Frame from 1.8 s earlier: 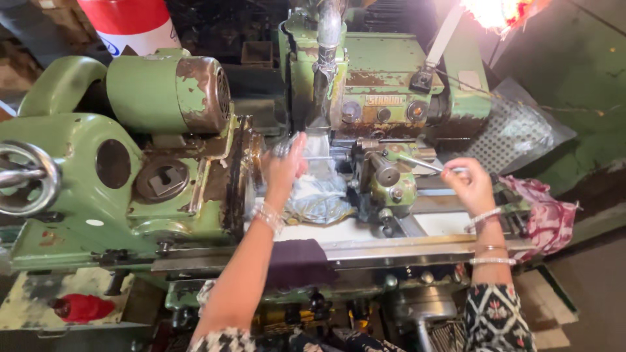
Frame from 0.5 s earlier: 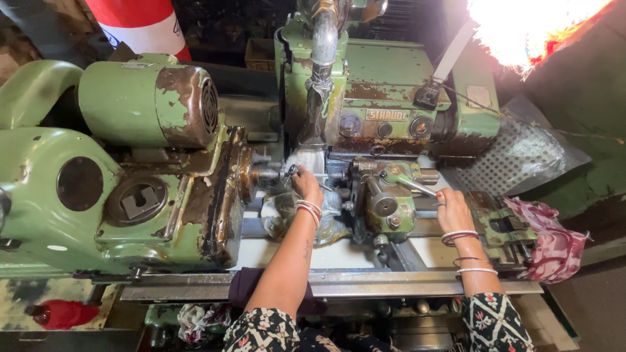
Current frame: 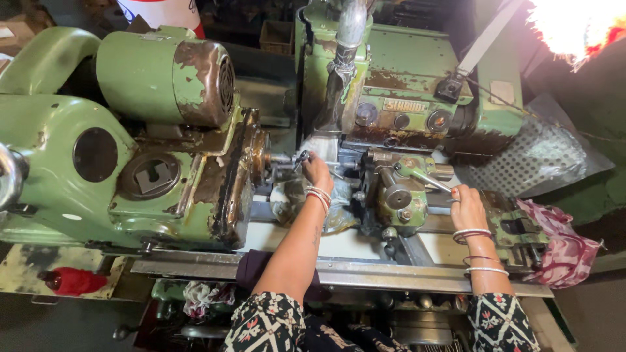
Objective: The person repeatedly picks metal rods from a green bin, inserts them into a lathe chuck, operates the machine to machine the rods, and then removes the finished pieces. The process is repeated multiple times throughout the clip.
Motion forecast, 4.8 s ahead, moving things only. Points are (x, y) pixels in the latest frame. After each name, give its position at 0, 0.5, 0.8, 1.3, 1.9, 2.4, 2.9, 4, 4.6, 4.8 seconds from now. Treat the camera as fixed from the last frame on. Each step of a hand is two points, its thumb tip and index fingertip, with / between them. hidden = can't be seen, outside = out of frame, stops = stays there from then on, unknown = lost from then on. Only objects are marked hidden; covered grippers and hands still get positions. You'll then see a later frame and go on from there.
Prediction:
steel rod: (331, 164) (330, 165) (325, 168) (321, 172) (325, 176) (295, 193) hidden outside outside outside
steel rod: (334, 175) (333, 175) (319, 163) (315, 162) (320, 163) (321, 169) hidden hidden hidden hidden
metal ring drive dog: hidden hidden hidden (291, 165) hidden hidden hidden outside (248, 297) (267, 298)
left hand: (310, 148)/(311, 154) (312, 146)/(314, 151) (304, 146)/(307, 150) (294, 145)/(304, 148) (298, 144)/(309, 149) (304, 194)/(286, 175) (191, 329)/(172, 322) outside outside outside
right hand: (456, 192)/(456, 190) (454, 192)/(453, 191) (450, 197)/(452, 198) (456, 189)/(455, 190) (591, 241)/(587, 231) (466, 299)/(478, 288) (258, 332)/(261, 332) outside (259, 301)/(258, 303) (276, 300)/(274, 306)

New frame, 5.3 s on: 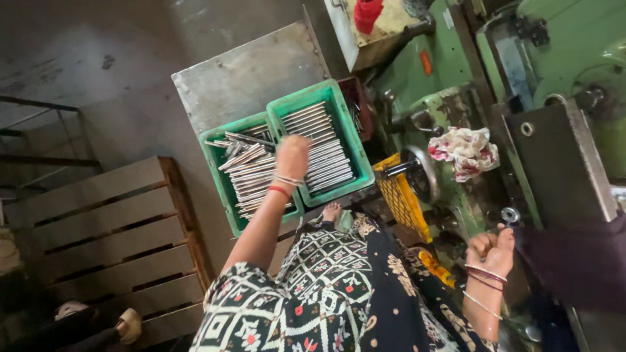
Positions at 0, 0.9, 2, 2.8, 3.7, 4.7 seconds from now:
steel rod: hidden (426, 162) (413, 166) (431, 162) outside outside
metal ring drive dog: (510, 215) (452, 175) (455, 192) (429, 161) outside outside
left hand: (305, 147)/(308, 145) (413, 166)/(421, 154) (461, 208)/(477, 186) (456, 171)/(435, 167) outside outside
right hand: (512, 228)/(503, 228) (459, 184)/(449, 191) (458, 201)/(433, 206) (501, 289)/(494, 289) outside outside

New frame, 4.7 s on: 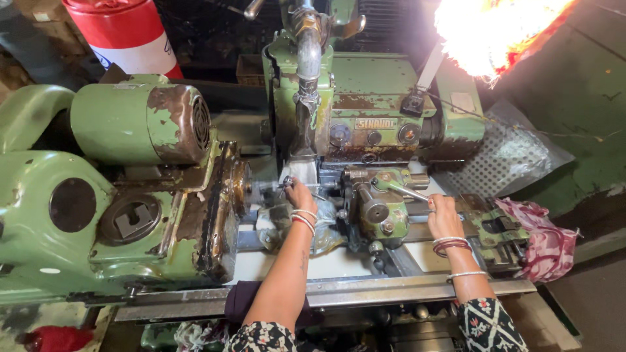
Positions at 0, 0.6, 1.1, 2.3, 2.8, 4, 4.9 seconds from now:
steel rod: (310, 185) (315, 185) (314, 186) (307, 201) (307, 197) (314, 196) outside
steel rod: (317, 197) (318, 197) (315, 194) (300, 190) (301, 186) (306, 187) hidden
metal ring drive dog: hidden hidden hidden (276, 193) hidden hidden outside
left hand: (290, 173)/(295, 175) (292, 172)/(292, 177) (289, 170)/(293, 176) (280, 174)/(285, 176) (275, 171)/(285, 172) (322, 202)/(298, 186) outside
right hand: (434, 211)/(431, 199) (435, 212)/(431, 199) (433, 204)/(428, 198) (437, 198)/(434, 192) (427, 210)/(430, 210) (456, 292)/(455, 285) outside

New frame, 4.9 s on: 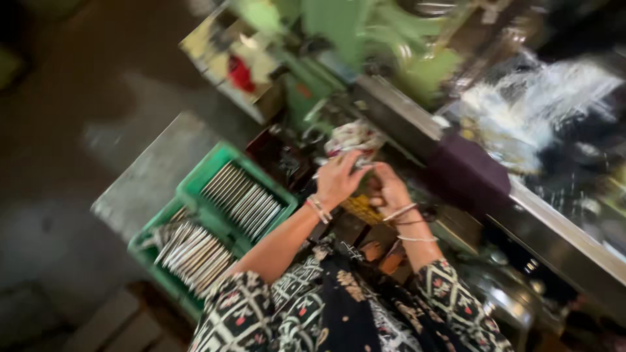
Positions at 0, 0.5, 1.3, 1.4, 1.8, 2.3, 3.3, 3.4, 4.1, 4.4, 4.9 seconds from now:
steel rod: (330, 160) (299, 173) (229, 202) hidden hidden hidden hidden hidden hidden hidden hidden
steel rod: hidden hidden hidden hidden (165, 224) (326, 166) (325, 158) (341, 180) (347, 152) (349, 143) (408, 136)
metal ring drive dog: (364, 164) (348, 173) (417, 182) (421, 180) (420, 175) (353, 173) (360, 182) (365, 225) (346, 170) (339, 149) (395, 145)
left hand: (369, 168)/(361, 155) (345, 178)/(345, 164) (225, 207)/(227, 203) (183, 213)/(181, 206) (155, 230)/(154, 227) (305, 168)/(307, 153) (374, 183)/(364, 179) (380, 220)/(368, 214) (343, 143)/(326, 152) (361, 143)/(339, 153) (421, 138)/(399, 147)
right hand: (377, 167)/(372, 170) (356, 175)/(353, 179) (425, 191)/(421, 193) (428, 187)/(424, 190) (429, 181)/(424, 186) (357, 165)/(355, 167) (370, 178)/(368, 207) (363, 214)/(364, 238) (515, 268)/(506, 267) (602, 279)/(593, 276) outside

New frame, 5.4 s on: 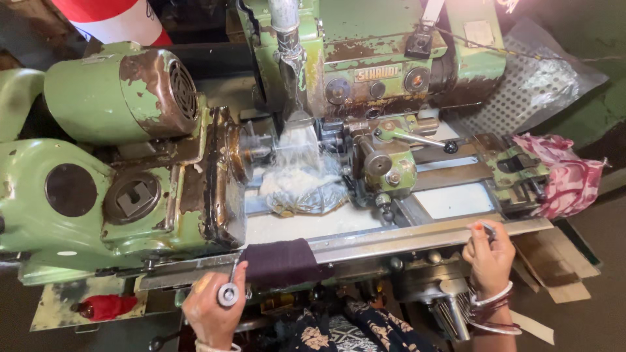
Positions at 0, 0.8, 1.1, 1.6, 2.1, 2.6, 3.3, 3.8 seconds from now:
steel rod: (298, 147) (311, 143) (310, 144) (308, 144) (307, 143) (307, 144) (314, 161) (309, 165)
steel rod: (233, 275) (314, 161) (313, 156) (314, 153) (313, 153) (313, 153) (310, 152) (305, 161)
metal ring drive dog: (228, 294) (290, 146) (286, 144) (285, 143) (284, 142) (284, 141) (285, 149) (278, 154)
left hand: (243, 265)/(230, 287) (291, 132)/(300, 139) (290, 134)/(297, 138) (288, 134)/(294, 137) (288, 133)/(292, 133) (289, 132)/(293, 133) (287, 134)/(294, 138) (281, 141)/(284, 147)
right hand: (476, 225)/(473, 225) (438, 145)/(435, 142) (439, 147)/(439, 144) (438, 148)/(438, 145) (439, 151)/(438, 144) (439, 147)/(437, 144) (442, 142)/(440, 137) (442, 141)/(442, 137)

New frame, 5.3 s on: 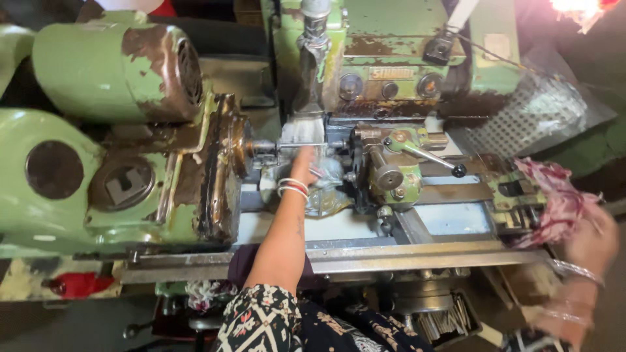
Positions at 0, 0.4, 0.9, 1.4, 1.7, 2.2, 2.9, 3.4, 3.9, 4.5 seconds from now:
flat U-shaped snap gauge: (125, 186) (125, 186) (125, 186) (124, 177) (109, 263) outside outside (190, 273) (100, 197) (100, 197)
steel rod: (315, 173) (237, 230) (78, 346) outside outside outside outside outside outside outside
metal ring drive dog: hidden hidden (74, 344) outside outside (95, 351) (107, 344) outside outside (174, 346)
left hand: (319, 150)/(316, 143) (330, 159)/(327, 156) (83, 348)/(79, 345) outside outside outside/(116, 342) outside/(130, 342) outside outside outside
right hand: (572, 215)/(572, 203) (470, 266)/(474, 264) (379, 237)/(388, 230) (131, 197)/(138, 190) (120, 265)/(117, 259) outside outside (193, 265)/(182, 259) (141, 287)/(136, 280) (192, 327)/(189, 334)

